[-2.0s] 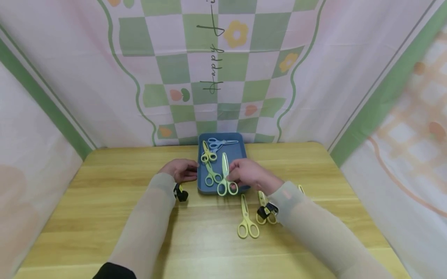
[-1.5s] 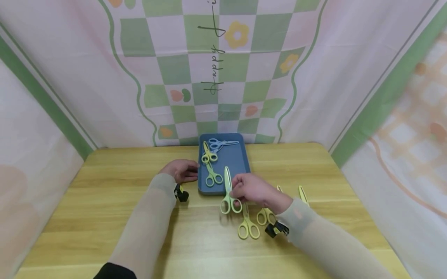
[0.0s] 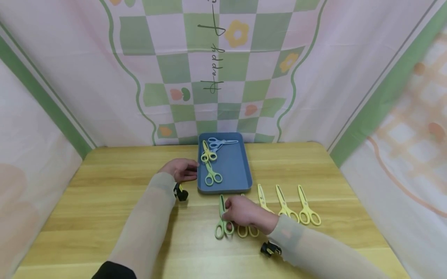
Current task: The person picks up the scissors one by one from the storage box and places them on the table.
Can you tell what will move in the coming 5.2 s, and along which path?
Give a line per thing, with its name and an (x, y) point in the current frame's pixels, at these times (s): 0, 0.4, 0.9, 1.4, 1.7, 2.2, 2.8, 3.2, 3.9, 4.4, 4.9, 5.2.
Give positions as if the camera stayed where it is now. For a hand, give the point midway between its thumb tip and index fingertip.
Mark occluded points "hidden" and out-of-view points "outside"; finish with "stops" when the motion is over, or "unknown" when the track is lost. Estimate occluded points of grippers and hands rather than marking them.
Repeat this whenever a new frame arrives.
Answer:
yellow scissors: (207, 153) (207, 153) (207, 153) (207, 153) (207, 153) (207, 153) (207, 153) (207, 153) (207, 153) (209, 153) (212, 156) (215, 158)
left hand: (209, 165) (208, 165) (209, 165) (208, 165) (209, 165) (208, 165) (208, 165) (209, 165) (208, 151) (221, 156) (227, 165) (225, 157)
right hand: (233, 216) (232, 211) (231, 212) (233, 213) (232, 207) (252, 178) (257, 169) stops

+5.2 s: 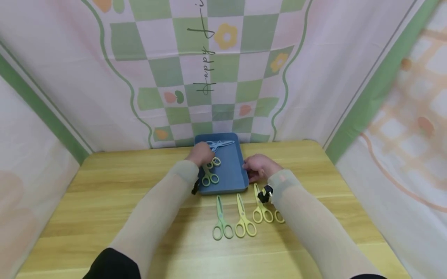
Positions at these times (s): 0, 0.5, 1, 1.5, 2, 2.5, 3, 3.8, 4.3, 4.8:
yellow scissors: (211, 159) (213, 158) (216, 164) (218, 169) (219, 169) (209, 166) (192, 185) (192, 221) stops
left hand: (220, 158) (220, 163) (221, 162) (225, 167) (226, 168) (218, 163) (202, 182) (201, 217) stops

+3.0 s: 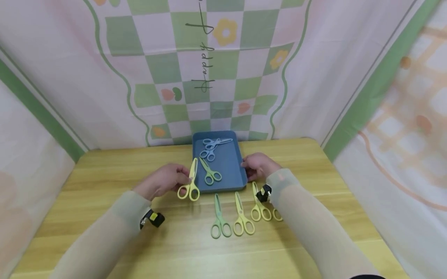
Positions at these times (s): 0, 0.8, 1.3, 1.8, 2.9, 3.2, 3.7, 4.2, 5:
yellow scissors: (191, 184) (190, 221) (191, 220) (192, 221) (199, 220) stops
left hand: (200, 181) (200, 215) (200, 217) (199, 216) (205, 214) (205, 214) (205, 212) (214, 175) (231, 181)

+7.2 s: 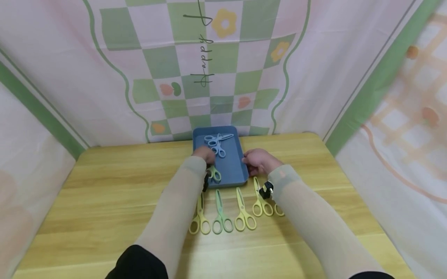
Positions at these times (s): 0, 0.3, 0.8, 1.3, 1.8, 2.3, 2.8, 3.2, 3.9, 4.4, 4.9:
light green scissors: (212, 170) (211, 162) (212, 158) (198, 154) (173, 185) (171, 203) (170, 216) (174, 217) (176, 218) stops
left hand: (219, 164) (218, 158) (220, 152) (208, 148) (184, 177) (181, 195) (180, 208) (182, 211) (184, 210) (186, 209) (187, 209)

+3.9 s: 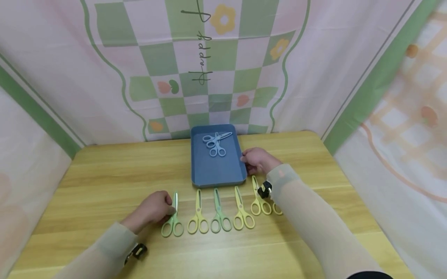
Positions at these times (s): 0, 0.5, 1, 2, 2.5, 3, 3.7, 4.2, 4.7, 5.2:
light blue scissors: (215, 139) (215, 139) (215, 139) (215, 139) (215, 139) (215, 139) (219, 138) (218, 146) stops
left hand: (182, 210) (184, 209) (185, 208) (188, 136) (216, 122) (223, 128) (222, 144) (227, 146) (224, 151) (224, 149)

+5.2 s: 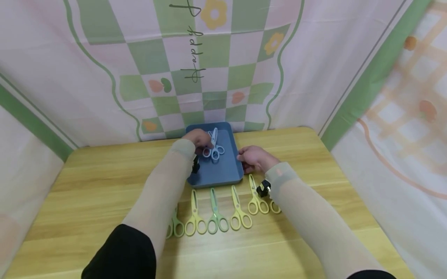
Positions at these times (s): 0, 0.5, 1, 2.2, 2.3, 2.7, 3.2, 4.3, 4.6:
light blue scissors: (213, 147) (208, 147) (185, 163) (142, 209) (143, 210) (146, 215) (151, 216) stops
left hand: (220, 147) (217, 146) (194, 161) (153, 206) (152, 208) (155, 212) (159, 213) (161, 214) (160, 210)

